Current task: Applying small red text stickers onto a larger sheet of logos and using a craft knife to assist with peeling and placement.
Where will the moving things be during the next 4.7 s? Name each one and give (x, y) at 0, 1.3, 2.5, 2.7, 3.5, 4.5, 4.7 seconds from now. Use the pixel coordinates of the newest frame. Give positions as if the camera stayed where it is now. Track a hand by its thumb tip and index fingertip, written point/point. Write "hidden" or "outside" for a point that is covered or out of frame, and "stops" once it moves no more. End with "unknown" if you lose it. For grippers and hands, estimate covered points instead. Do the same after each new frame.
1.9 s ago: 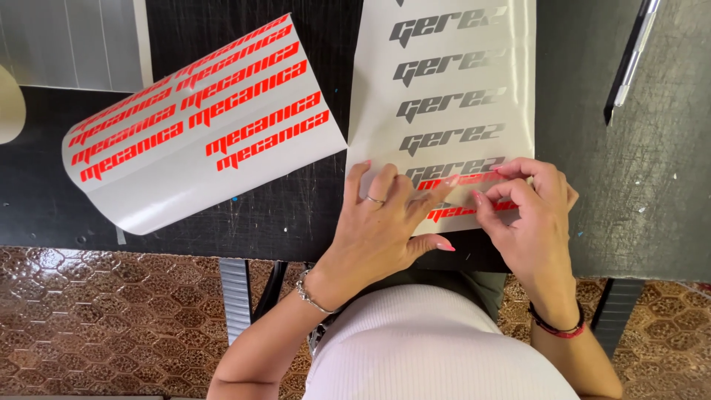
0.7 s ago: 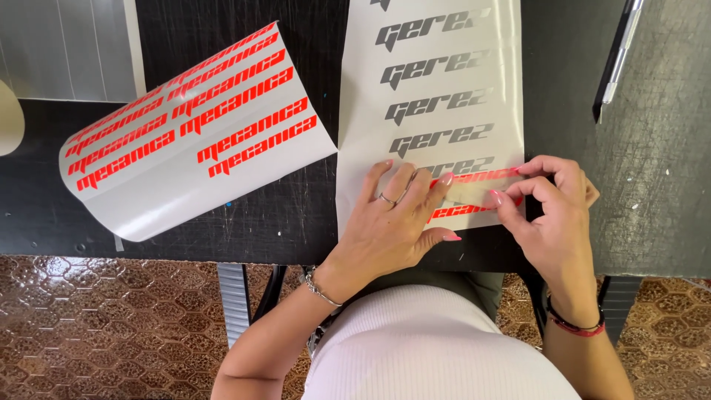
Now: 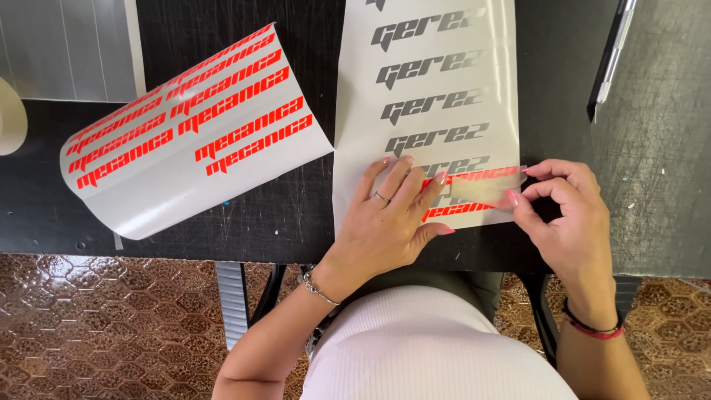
strip of translucent masking tape: (482, 189) (492, 191) (503, 193) (506, 193) (513, 195) (521, 197) (525, 197)
left hand: (455, 230)/(439, 173) (464, 241)/(453, 175) (486, 242)/(468, 172) (481, 237)/(471, 168) (474, 240)/(478, 171) (474, 240)/(483, 172) (475, 242)/(485, 172)
right hand: (515, 195)/(522, 201) (537, 194)/(545, 203) (547, 196)/(554, 203) (549, 198)/(556, 205) (560, 200)/(566, 207) (571, 206)/(576, 213) (578, 206)/(587, 210)

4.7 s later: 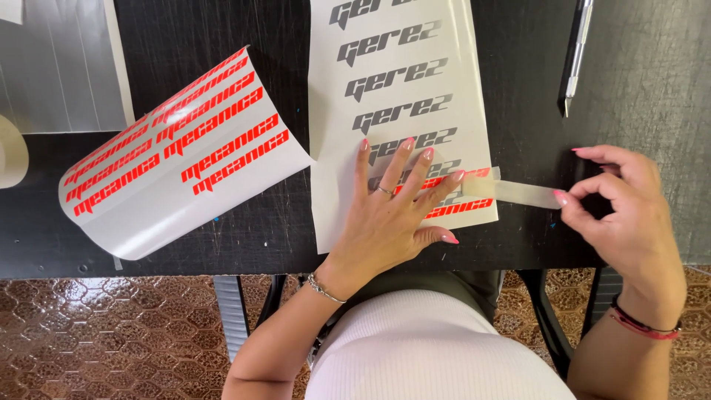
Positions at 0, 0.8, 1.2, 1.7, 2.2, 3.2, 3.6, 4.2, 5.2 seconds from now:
strip of translucent masking tape: (511, 192) (517, 191) (527, 189) (535, 190) (540, 190) (597, 198) (542, 207) (398, 228) (337, 208)
left hand: (460, 241)/(463, 171) (473, 241)/(474, 170) (473, 241)/(471, 170) (490, 243)/(499, 166) (489, 232)/(490, 165) (489, 232)/(488, 166) (450, 245)/(449, 205) (362, 256)/(373, 261) (318, 193)/(291, 158)
right hand: (563, 198)/(572, 201) (566, 195)/(574, 202) (584, 192)/(592, 199) (585, 195)/(593, 202) (596, 186)/(603, 193) (651, 197)/(657, 206) unknown

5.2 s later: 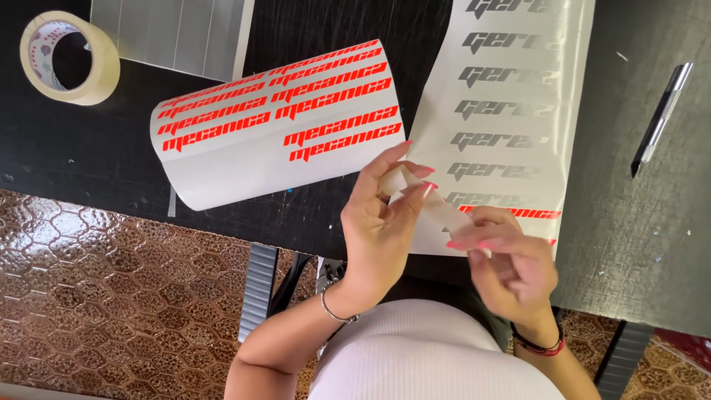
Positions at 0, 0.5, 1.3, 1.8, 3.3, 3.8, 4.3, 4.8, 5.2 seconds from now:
strip of translucent masking tape: (435, 206) (411, 235) (441, 233) (420, 215) (349, 141) (353, 141) (356, 140) (350, 142) (343, 145)
left hand: (422, 187)/(406, 148) (393, 216)/(403, 201) (420, 227)/(442, 192) (376, 227)/(364, 233) (293, 155)/(292, 148) (295, 153)/(295, 148) (295, 152)/(293, 152) (295, 152)/(288, 162) (286, 162)/(282, 160)
right hand: (480, 249)/(487, 239) (438, 246)/(469, 245) (440, 232)/(445, 225) (476, 209)/(479, 216) (399, 127)/(411, 133) (398, 125)/(409, 130) (404, 126)/(421, 107) (398, 128)/(371, 139) (315, 157)/(315, 169)

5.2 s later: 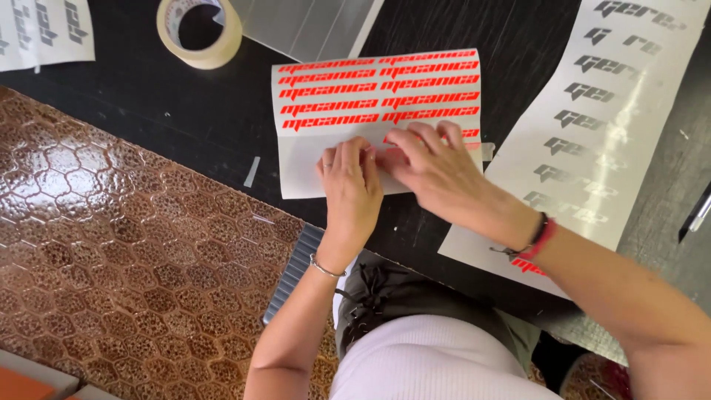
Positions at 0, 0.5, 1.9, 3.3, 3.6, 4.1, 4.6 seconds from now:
left hand: (371, 157)/(370, 154) (379, 159)/(369, 169) (375, 162)/(370, 167) (375, 159)/(372, 163) (375, 159)/(372, 166) (375, 157)/(373, 165) (378, 155)/(378, 164)
right hand: (403, 158)/(398, 169) (501, 146)/(467, 153) (420, 163)/(414, 162) (492, 153)/(503, 160) (469, 150)/(482, 173) (390, 153)/(413, 171) (454, 157)/(466, 179)

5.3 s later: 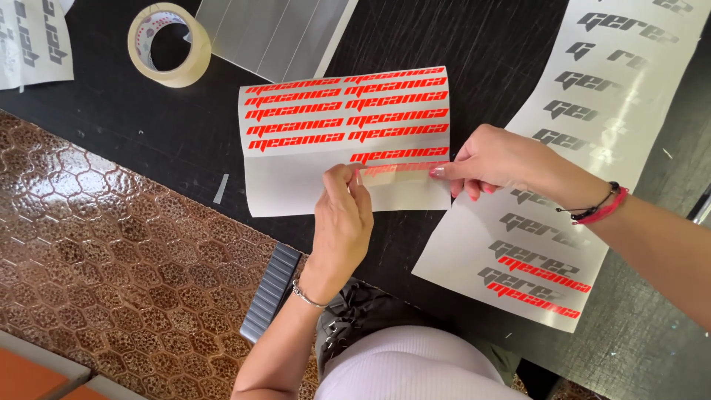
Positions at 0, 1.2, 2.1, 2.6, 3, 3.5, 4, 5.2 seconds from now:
strip of translucent masking tape: (404, 172) (388, 169) (400, 171) (406, 174) (405, 174) (401, 175) (442, 190) (555, 315)
red "mecanica" text sticker: (403, 168) (390, 168) (399, 168) (404, 168) (401, 166) (396, 166) (431, 189) (542, 312)
left hand: (350, 187)/(353, 187) (345, 180)/(342, 180) (346, 186)/(348, 182) (349, 191)/(350, 188) (353, 185)/(350, 182) (345, 183)/(343, 182) (421, 217)/(420, 222) (500, 283)/(501, 281)
right hand: (438, 173)/(453, 195) (396, 169)/(413, 184) (440, 170)/(455, 190) (453, 171)/(467, 187) (450, 168)/(472, 188) (445, 173)/(470, 189) (465, 178)/(476, 189) (614, 341)/(609, 346)

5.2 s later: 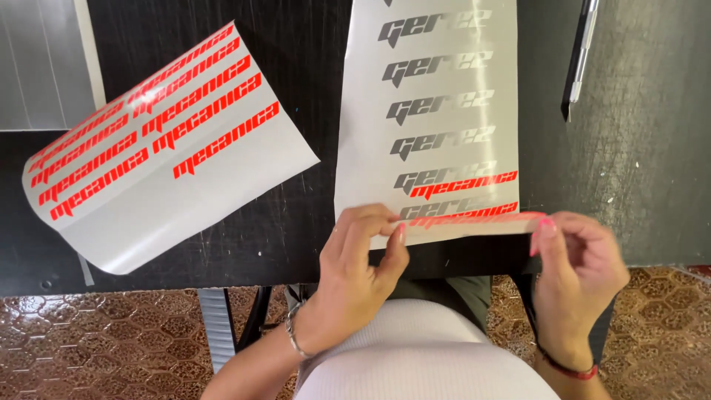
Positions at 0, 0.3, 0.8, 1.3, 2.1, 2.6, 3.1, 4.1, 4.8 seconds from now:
strip of translucent masking tape: (471, 227) (436, 201) (439, 192) (434, 188) stops
red "mecanica" text sticker: (475, 219) (436, 194) (439, 187) (434, 182) stops
left hand: (397, 226)/(391, 227) (366, 193)/(362, 199) (368, 188)/(361, 194) (367, 181)/(364, 189) stops
right hand: (545, 219)/(543, 227) (508, 200)/(515, 206) (503, 188)/(511, 200) (498, 183)/(508, 195) (497, 180)/(505, 192) stops

